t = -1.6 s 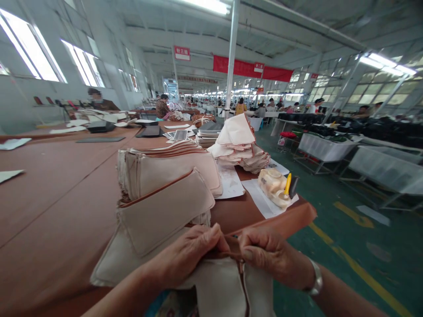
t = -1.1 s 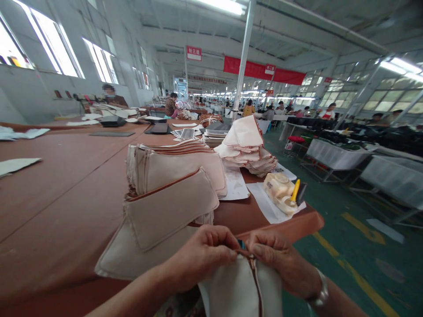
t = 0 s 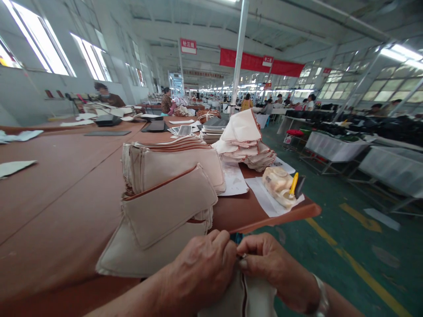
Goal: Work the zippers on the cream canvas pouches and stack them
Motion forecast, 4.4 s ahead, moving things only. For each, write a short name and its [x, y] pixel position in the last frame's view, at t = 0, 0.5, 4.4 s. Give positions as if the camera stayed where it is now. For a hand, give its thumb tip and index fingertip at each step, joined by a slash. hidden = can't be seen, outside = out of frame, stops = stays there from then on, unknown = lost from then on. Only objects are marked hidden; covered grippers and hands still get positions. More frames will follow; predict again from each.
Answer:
cream canvas pouch with brown zipper: [242, 294] [239, 299] [231, 147]
cream canvas pouch with brown zipper: [141, 255] [141, 255] [177, 242]
left hand: [227, 259]/[228, 265] [225, 269]/[227, 271] [178, 220]/[177, 219]
right hand: [236, 269]/[237, 268] [242, 261]/[245, 275] [234, 183]/[235, 184]

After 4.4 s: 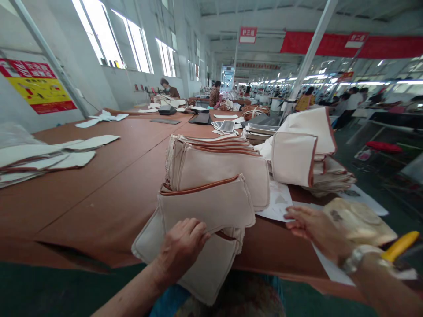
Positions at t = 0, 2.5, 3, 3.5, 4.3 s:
cream canvas pouch with brown zipper: [293, 158] [311, 119] [306, 192] stops
cream canvas pouch with brown zipper: [202, 264] hidden hidden outside hidden
right hand: [289, 211]/[288, 212] [323, 85]/[324, 90] [298, 185]/[295, 178] outside/[290, 299] outside

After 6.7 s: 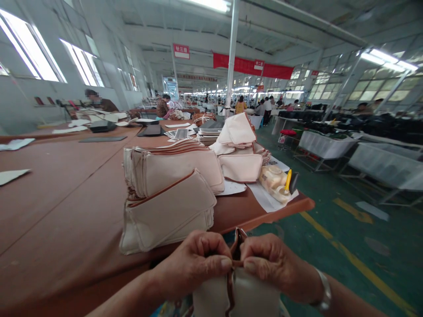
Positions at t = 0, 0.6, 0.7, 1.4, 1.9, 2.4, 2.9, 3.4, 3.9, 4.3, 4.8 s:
cream canvas pouch with brown zipper: [236, 292] [242, 294] [241, 293] [243, 293] [245, 294] [240, 293] [240, 296] [240, 302] [239, 285] [242, 294] [242, 293]
left hand: [231, 263]/[224, 268] [245, 269]/[234, 270] [245, 278]/[234, 268] [223, 259]/[226, 266] [222, 265]/[226, 270] [235, 251]/[231, 266] [250, 270]/[225, 279] [268, 288]/[237, 281] [212, 296]/[224, 275] [242, 290]/[231, 257] [246, 276]/[233, 267]
right hand: [248, 267]/[251, 279] [249, 264]/[254, 271] [249, 260]/[247, 265] [243, 256]/[240, 269] [242, 264]/[241, 276] [246, 269]/[249, 275] [250, 270]/[257, 273] [280, 265]/[255, 245] [270, 249]/[275, 254] [246, 255]/[252, 264] [247, 255]/[243, 259]

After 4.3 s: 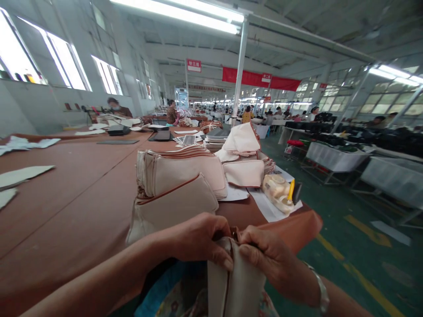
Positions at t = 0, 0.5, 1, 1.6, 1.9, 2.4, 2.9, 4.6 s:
cream canvas pouch with brown zipper: [235, 282] [232, 278] [230, 266] [243, 257] [240, 258] [230, 254] [240, 261] [229, 256]
left hand: [235, 276]/[228, 250] [239, 263]/[229, 258] [236, 251]/[233, 259] [232, 244]/[230, 252] [239, 247]/[234, 253] [236, 234]/[237, 259] [243, 257]/[235, 269] [239, 252]/[235, 261]
right hand: [241, 248]/[246, 258] [242, 250]/[239, 254] [243, 242]/[244, 249] [237, 242]/[244, 247] [239, 244]/[240, 246] [246, 257]/[237, 260] [255, 244]/[250, 258] [243, 260]/[250, 266]

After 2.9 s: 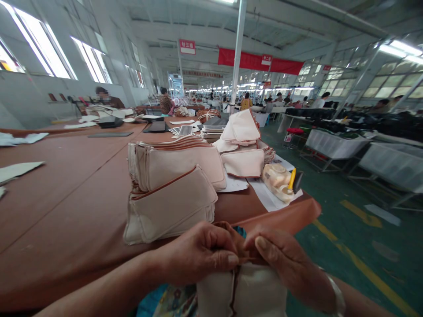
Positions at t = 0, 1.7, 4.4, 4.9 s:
cream canvas pouch with brown zipper: [241, 289] [236, 282] hidden [240, 122]
left hand: [244, 264]/[234, 276] [239, 256]/[235, 265] unknown
right hand: [256, 245]/[251, 260] [244, 264]/[251, 268] unknown

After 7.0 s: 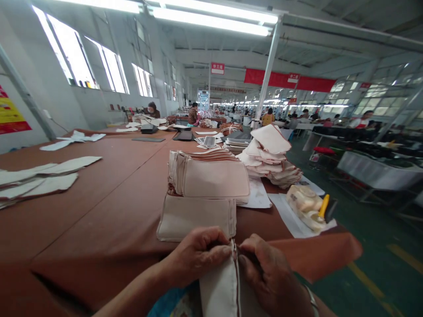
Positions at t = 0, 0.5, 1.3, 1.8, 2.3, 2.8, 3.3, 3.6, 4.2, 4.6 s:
cream canvas pouch with brown zipper: [226, 284] [232, 295] [248, 298] [244, 300] [247, 302] [248, 307] [246, 307] [246, 308] [243, 314] [246, 312]
left hand: [231, 250]/[228, 258] [235, 240]/[229, 251] [234, 236]/[238, 235] [245, 229]/[246, 236] [250, 227]/[247, 233] [256, 238]/[252, 241] [255, 237]/[254, 240] [259, 239]/[255, 245] [262, 233]/[253, 247] [263, 237]/[251, 250]
right hand: [246, 259]/[240, 255] [242, 247]/[237, 249] [252, 233]/[251, 242] [256, 231]/[254, 242] [258, 233]/[260, 241] [258, 234]/[262, 242] [255, 233]/[260, 243] [257, 237]/[263, 244] [264, 244]/[264, 247] [270, 231]/[270, 240]

